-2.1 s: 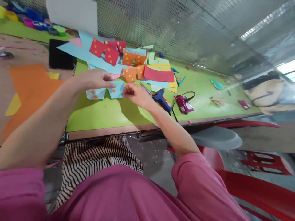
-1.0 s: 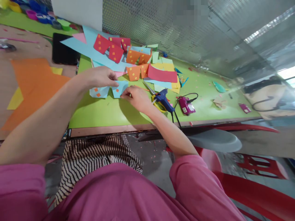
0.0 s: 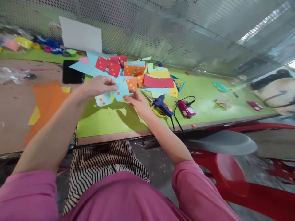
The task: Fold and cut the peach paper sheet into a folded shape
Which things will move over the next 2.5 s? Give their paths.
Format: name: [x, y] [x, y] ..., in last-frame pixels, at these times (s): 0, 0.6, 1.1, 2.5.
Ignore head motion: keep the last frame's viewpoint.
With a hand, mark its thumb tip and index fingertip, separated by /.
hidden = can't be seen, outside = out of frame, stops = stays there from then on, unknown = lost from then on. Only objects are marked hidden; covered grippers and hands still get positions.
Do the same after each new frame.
light blue paper cutout with orange dots: [111, 91] [112, 93] [120, 78] [118, 77]
right hand: [122, 96]/[126, 91] [122, 97]/[127, 90] [130, 86]/[135, 82] [129, 94]/[126, 84]

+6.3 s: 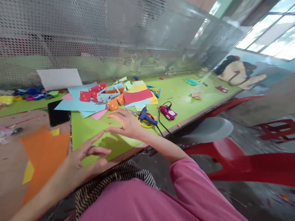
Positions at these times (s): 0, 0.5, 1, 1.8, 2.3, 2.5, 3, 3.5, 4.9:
peach paper sheet: hidden hidden hidden [85, 107] [81, 106] [85, 103] [75, 100] [76, 149] [88, 138]
long pointed light blue paper sheet: [80, 106] [80, 106] [72, 104] [83, 94] [76, 104] stops
left hand: [101, 158]/[102, 138] [79, 124]/[78, 137] [86, 129]/[90, 129] [85, 128]/[88, 129] [86, 128]/[89, 129] [86, 128]/[90, 129] [75, 124]/[80, 122] [86, 196]/[94, 175] [83, 141]/[77, 150]
right hand: [104, 129]/[105, 118] [96, 113]/[99, 115] [88, 113]/[84, 110] [91, 92]/[88, 91] [87, 107]/[88, 110] [88, 103]/[92, 107] [79, 95]/[87, 99] [102, 175]/[99, 175] [122, 139]/[127, 143]

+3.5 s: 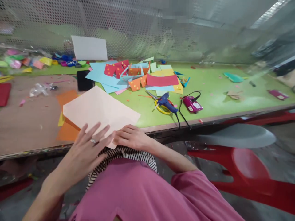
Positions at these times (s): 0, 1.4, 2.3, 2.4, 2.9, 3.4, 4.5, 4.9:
peach paper sheet: [100, 114] [110, 109] [109, 105] [109, 105] [109, 103] stops
left hand: [104, 150]/[112, 136] [106, 109]/[100, 115] [123, 113]/[123, 108] [124, 114]/[122, 107] [127, 117]/[124, 106] stops
right hand: [117, 141]/[114, 140] [139, 118]/[142, 123] [139, 118]/[143, 123] [139, 118]/[143, 123] [142, 128]/[140, 123] [140, 134]/[142, 124] [145, 122]/[146, 126] [145, 122]/[146, 126]

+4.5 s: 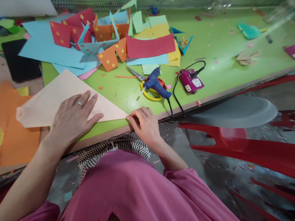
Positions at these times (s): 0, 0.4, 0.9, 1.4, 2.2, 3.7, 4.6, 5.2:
peach paper sheet: [65, 95] [65, 95] [65, 96] [64, 97] [69, 101] [67, 115] [72, 115] [92, 105]
left hand: [101, 111]/[97, 95] [101, 111]/[96, 94] [101, 111]/[96, 94] [100, 112]/[96, 93] [116, 111]/[94, 91] [96, 141]/[94, 129] [99, 142]/[98, 127] [92, 120]/[69, 101]
right hand: [127, 115]/[130, 118] [127, 114]/[131, 117] [129, 116]/[121, 113] [122, 131]/[123, 116] [121, 122]/[115, 112] [125, 120]/[127, 122] [100, 103]/[92, 98] [106, 109]/[102, 98]

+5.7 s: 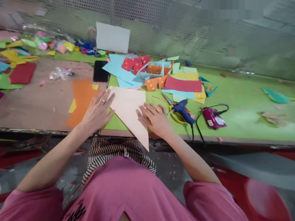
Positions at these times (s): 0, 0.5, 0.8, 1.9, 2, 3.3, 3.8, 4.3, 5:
peach paper sheet: [130, 109] [129, 113] [127, 114] [154, 100] [147, 98] [140, 106] [140, 104] [124, 87] [132, 122]
left hand: [115, 109]/[117, 95] [128, 137]/[134, 135] [129, 135]/[137, 134] [100, 93]/[104, 95] [118, 98]/[125, 110] [119, 86]/[115, 90] [105, 66]/[116, 82] [88, 77]/[93, 74] [104, 130]/[109, 129]
right hand: [141, 117]/[139, 108] [144, 141]/[137, 134] [141, 136]/[134, 130] [190, 105]/[186, 107] [181, 102]/[176, 105] [151, 103]/[151, 106] [154, 97]/[152, 99] [159, 85]/[154, 81] [149, 125]/[144, 122]

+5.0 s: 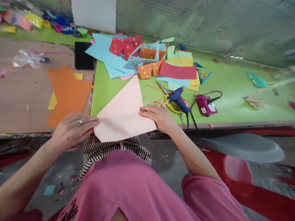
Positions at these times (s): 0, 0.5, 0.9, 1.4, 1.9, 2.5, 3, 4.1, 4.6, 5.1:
peach paper sheet: [125, 115] [123, 102] [122, 102] [122, 103] [124, 102] [123, 101] [124, 102] [125, 102] [119, 114] [127, 98]
left hand: [94, 126]/[101, 125] [97, 111]/[92, 118] [96, 107]/[91, 115] [96, 109]/[90, 115] [101, 114]/[120, 114] [125, 127]/[128, 115] [123, 126]/[129, 115] [126, 134]/[124, 112] [116, 134]/[117, 125] [93, 95]/[92, 94]
right hand: [144, 117]/[139, 114] [139, 108]/[149, 114] [138, 105]/[148, 111] [139, 106]/[146, 111] [137, 105]/[145, 112] [138, 105]/[144, 109] [130, 126]/[129, 114] [142, 123]/[140, 114] [133, 134]/[135, 121] [156, 95]/[151, 98]

